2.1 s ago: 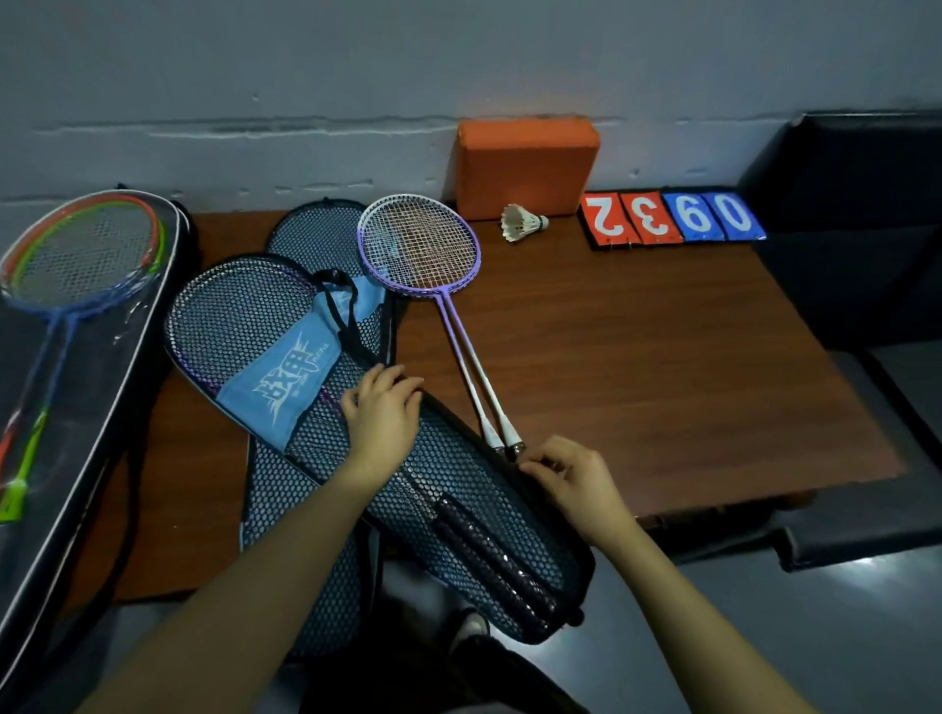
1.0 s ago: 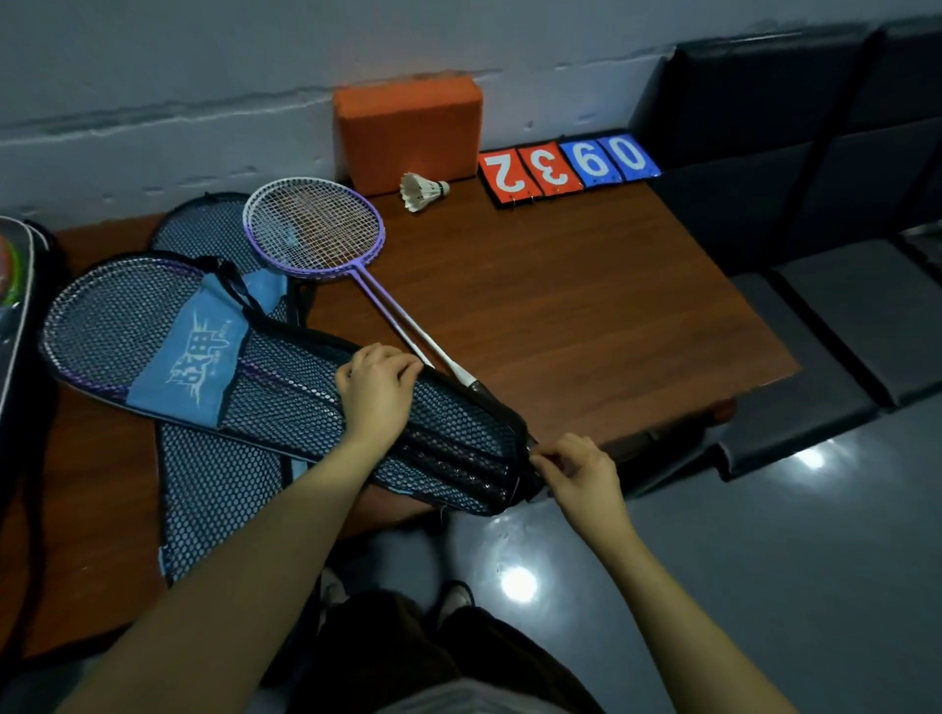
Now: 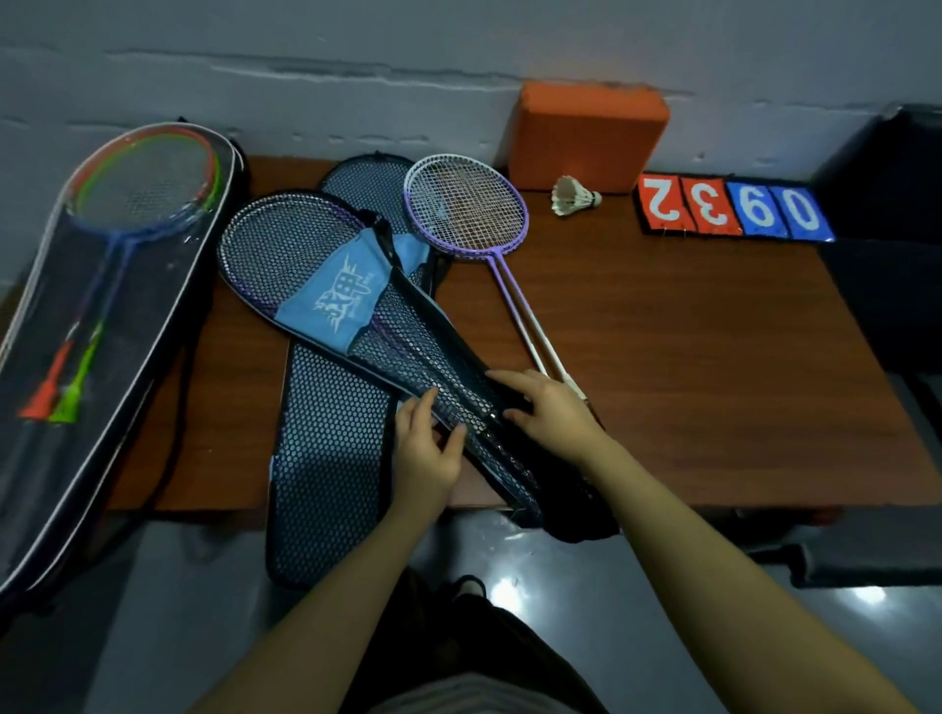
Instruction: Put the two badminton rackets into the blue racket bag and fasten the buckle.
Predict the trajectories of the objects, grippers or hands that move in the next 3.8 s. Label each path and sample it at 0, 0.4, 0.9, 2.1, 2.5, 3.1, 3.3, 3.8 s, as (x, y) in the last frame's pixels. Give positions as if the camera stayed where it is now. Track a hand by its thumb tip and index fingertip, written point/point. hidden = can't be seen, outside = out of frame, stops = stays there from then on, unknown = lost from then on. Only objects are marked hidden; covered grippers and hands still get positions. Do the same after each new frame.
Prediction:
blue mesh racket bag: (405, 353) (388, 353) (359, 381) (236, 337) (96, 310) (77, 334) (83, 336) (83, 316)
left hand: (464, 425)/(438, 389) (424, 414)/(411, 382) (353, 443)/(340, 411) (119, 363)/(99, 307) outside outside (5, 375)/outside (15, 391)/(15, 355)
right hand: (505, 410)/(486, 364) (476, 416)/(460, 376) (426, 429)/(414, 396) (219, 372)/(236, 325) (52, 305)/(67, 271) (36, 358)/(64, 324) (51, 366)/(81, 334) (67, 390)/(106, 347)

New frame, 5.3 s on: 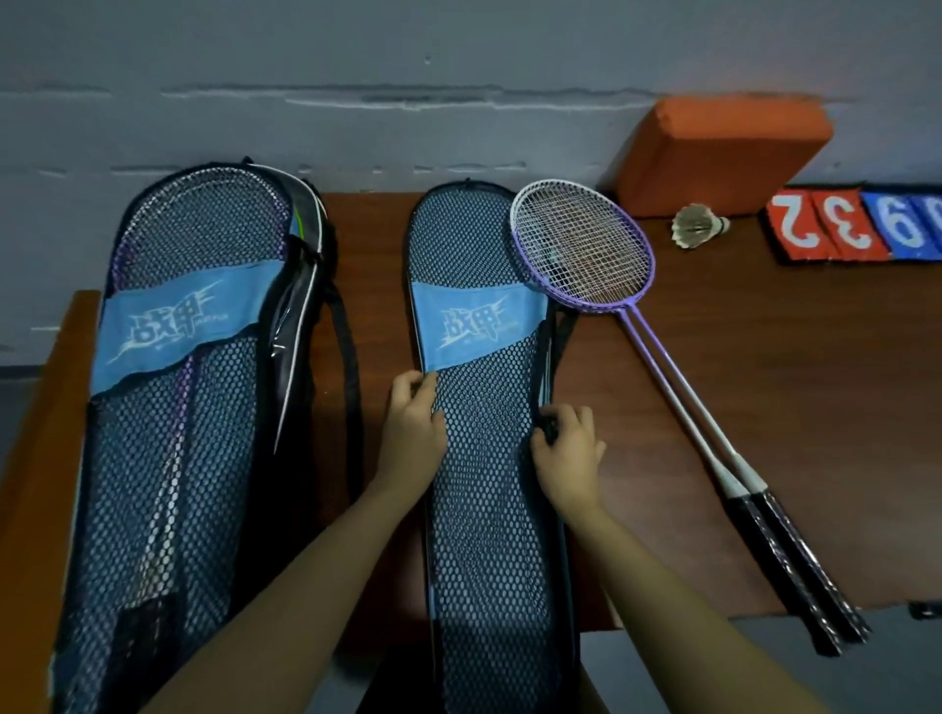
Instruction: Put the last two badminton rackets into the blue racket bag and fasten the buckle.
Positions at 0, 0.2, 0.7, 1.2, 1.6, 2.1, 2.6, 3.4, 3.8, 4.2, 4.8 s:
blue mesh racket bag: (486, 434) (463, 429) (423, 427) (402, 425) (387, 414) (410, 404) (500, 413) (556, 410) (543, 423) (533, 420) (530, 415)
pair of purple and white badminton rackets: (665, 371) (665, 371) (665, 371) (665, 371) (665, 371) (665, 371) (665, 371) (658, 366) (653, 376) (655, 372) (647, 379)
left hand: (429, 411)/(428, 372) (411, 402)/(405, 357) (415, 383)/(402, 357) (418, 347)/(415, 318) (378, 351)/(373, 306) (390, 386)/(372, 327) (486, 413)/(480, 366) (556, 386)/(524, 336) (542, 395)/(513, 344) (538, 391)/(506, 340) (533, 382)/(504, 334)
right hand: (538, 432)/(540, 414) (508, 423)/(505, 405) (463, 407)/(452, 389) (453, 412)/(449, 401) (410, 400)/(413, 372) (475, 361)/(451, 335) (545, 335)/(536, 310) (675, 389)/(669, 379) (666, 401)/(665, 399) (661, 399)/(669, 409) (646, 398)/(638, 399)

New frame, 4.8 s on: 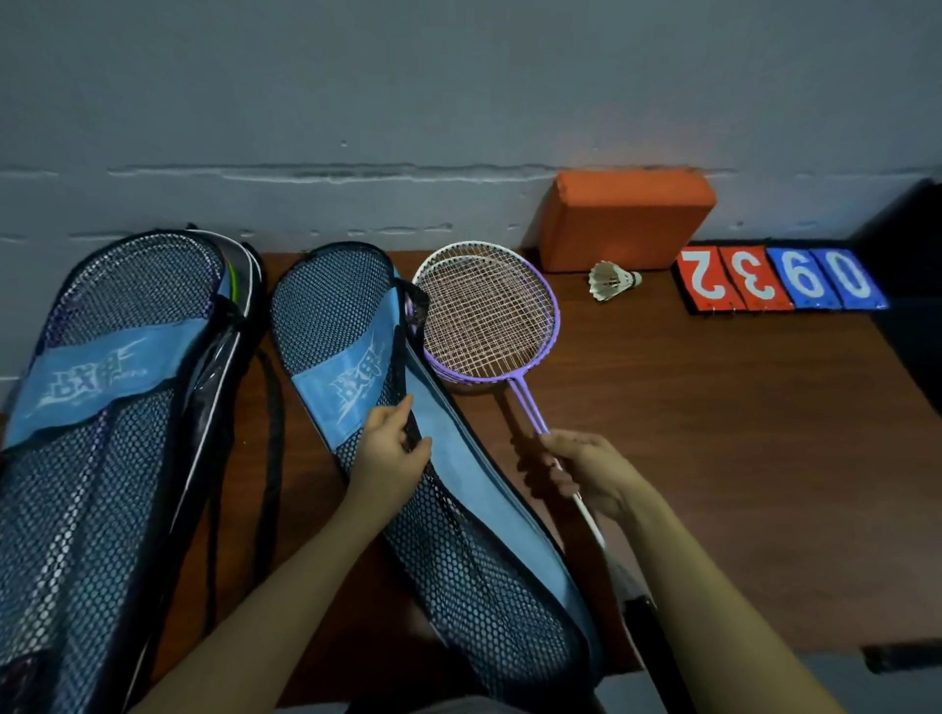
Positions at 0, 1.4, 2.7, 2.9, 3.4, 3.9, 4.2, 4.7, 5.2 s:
blue mesh racket bag: (427, 464) (475, 432) (485, 459) (483, 456) (471, 459) (455, 469) (450, 468) (450, 472) (513, 515)
pair of purple and white badminton rackets: (540, 427) (622, 486) (557, 463) (554, 467) (520, 445) (517, 451) (531, 464) (546, 479) (599, 513)
left hand: (427, 432)/(403, 386) (483, 381)/(468, 334) (486, 429)/(482, 397) (507, 426)/(492, 393) (482, 443)/(481, 408) (506, 487)/(480, 445) (565, 531)/(543, 488) (637, 628)/(604, 585) (642, 635)/(620, 583)
right hand: (542, 445)/(532, 446) (634, 504)/(610, 490) (565, 471)/(552, 466) (555, 475)/(549, 474) (526, 458)/(516, 451) (522, 464)/(513, 447) (604, 514)/(593, 488) (707, 617)/(688, 554) (773, 649)/(745, 590)

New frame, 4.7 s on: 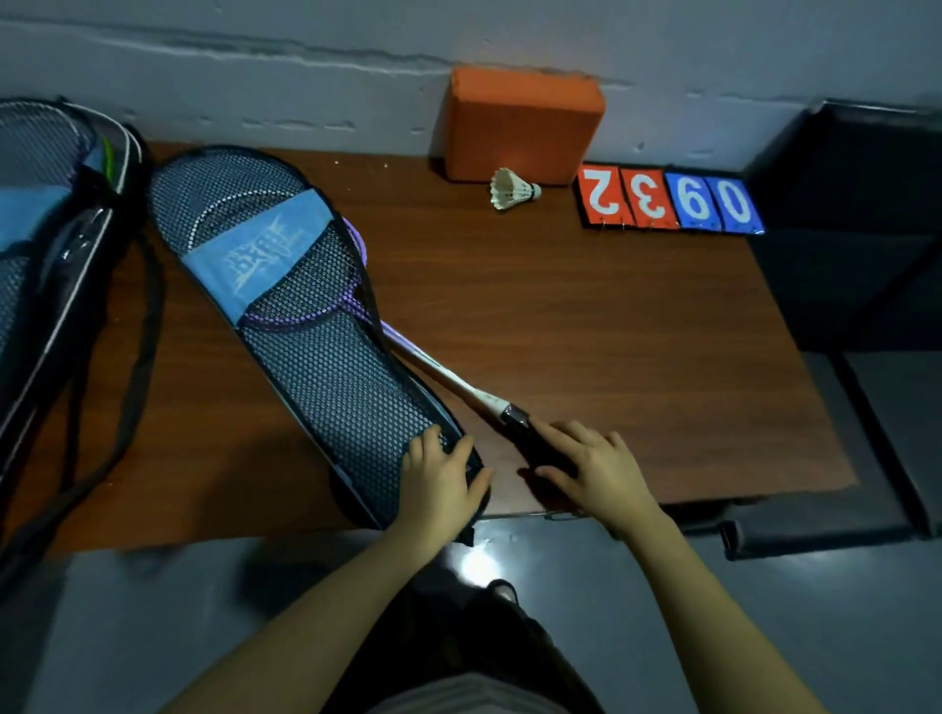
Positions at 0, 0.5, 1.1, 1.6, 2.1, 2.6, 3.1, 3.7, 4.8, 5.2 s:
blue mesh racket bag: (316, 342) (354, 361) (338, 379) (319, 385) (307, 399) (293, 400) (298, 408) (320, 439) (320, 434) (330, 422)
pair of purple and white badminton rackets: (405, 346) (407, 348) (402, 359) (384, 376) (369, 379) (358, 382) (355, 379) (349, 363) (326, 351) (331, 339)
left hand: (483, 481)/(462, 449) (477, 477)/(465, 436) (462, 489)/(455, 453) (435, 516)/(435, 472) (429, 525)/(427, 485) (410, 539)/(408, 496) (421, 530)/(418, 492) (464, 552)/(453, 509) (453, 524)/(443, 482) (474, 504)/(462, 463)
right hand: (540, 466)/(533, 418) (596, 495)/(573, 443) (577, 528)/(580, 485) (561, 570)/(547, 532) (541, 564)/(528, 536) (531, 553)/(513, 557) (522, 569)/(488, 557) (526, 522)/(486, 506) (498, 558)/(490, 515) (512, 529)/(501, 498)

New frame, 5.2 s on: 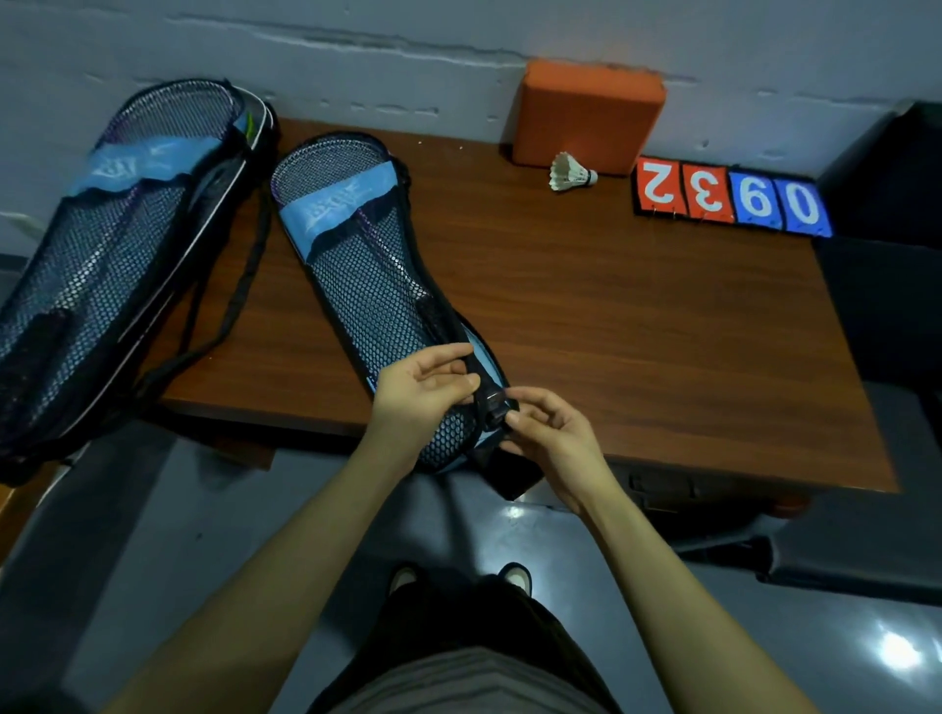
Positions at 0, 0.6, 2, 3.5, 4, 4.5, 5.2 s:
blue mesh racket bag: (371, 287) (402, 276) (403, 277) (367, 267) (359, 265) (371, 276) (386, 288)
pair of purple and white badminton rackets: (389, 265) (406, 277) stops
left hand: (473, 379)/(470, 347) (503, 376)/(500, 360) (404, 203)/(402, 203) (365, 184)/(372, 167) (361, 175)/(368, 159) (376, 182)/(380, 166) (408, 226)/(410, 231)
right hand: (506, 418)/(502, 395) (534, 383)/(529, 373) (433, 211)/(446, 209) (380, 212)/(383, 207) (383, 208)/(380, 204) (423, 250)/(416, 248) (454, 279)/(449, 280)

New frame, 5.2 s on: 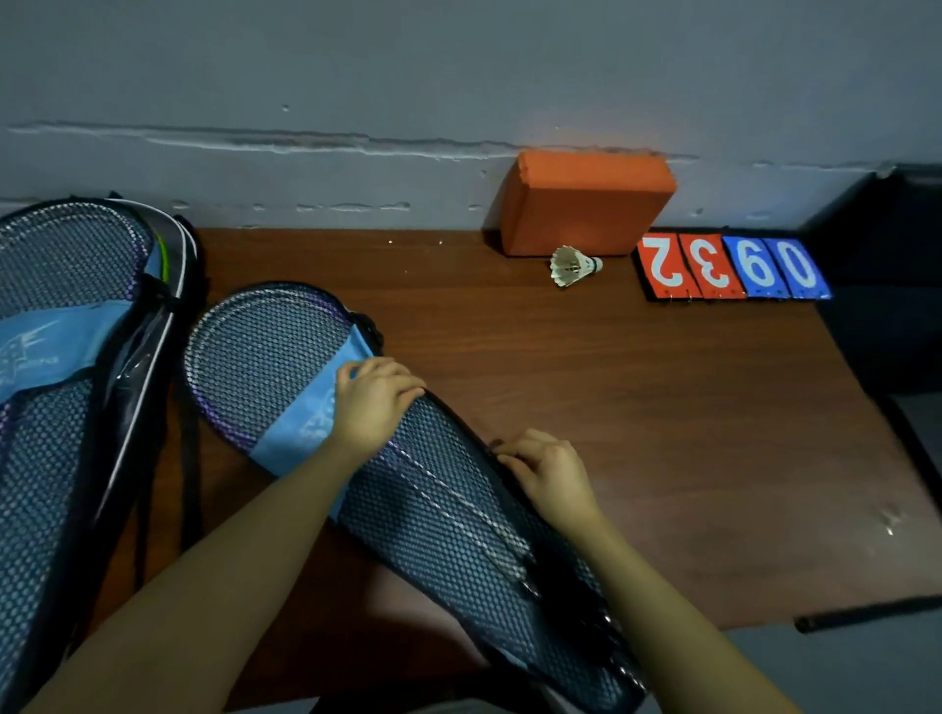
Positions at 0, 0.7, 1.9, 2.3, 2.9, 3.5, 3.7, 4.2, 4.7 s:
blue mesh racket bag: (412, 478) (418, 480) (460, 481) (457, 472) (445, 471) (457, 467) (467, 467) (461, 507) (275, 615)
left hand: (420, 385)/(420, 385) (498, 454)/(500, 451) (598, 481)/(591, 478) (579, 495)/(560, 460) (512, 554)/(483, 493) (495, 550)/(453, 502) (490, 544)/(461, 498) (444, 550)/(432, 506) (215, 662)/(190, 601)
right hand: (500, 458)/(492, 456) (534, 485)/(522, 482) (698, 590)/(687, 585) (669, 566)/(658, 532) (610, 532)/(590, 503) (571, 518)/(555, 478) (558, 510)/(544, 468) (531, 526)/(520, 490) (363, 634)/(360, 587)

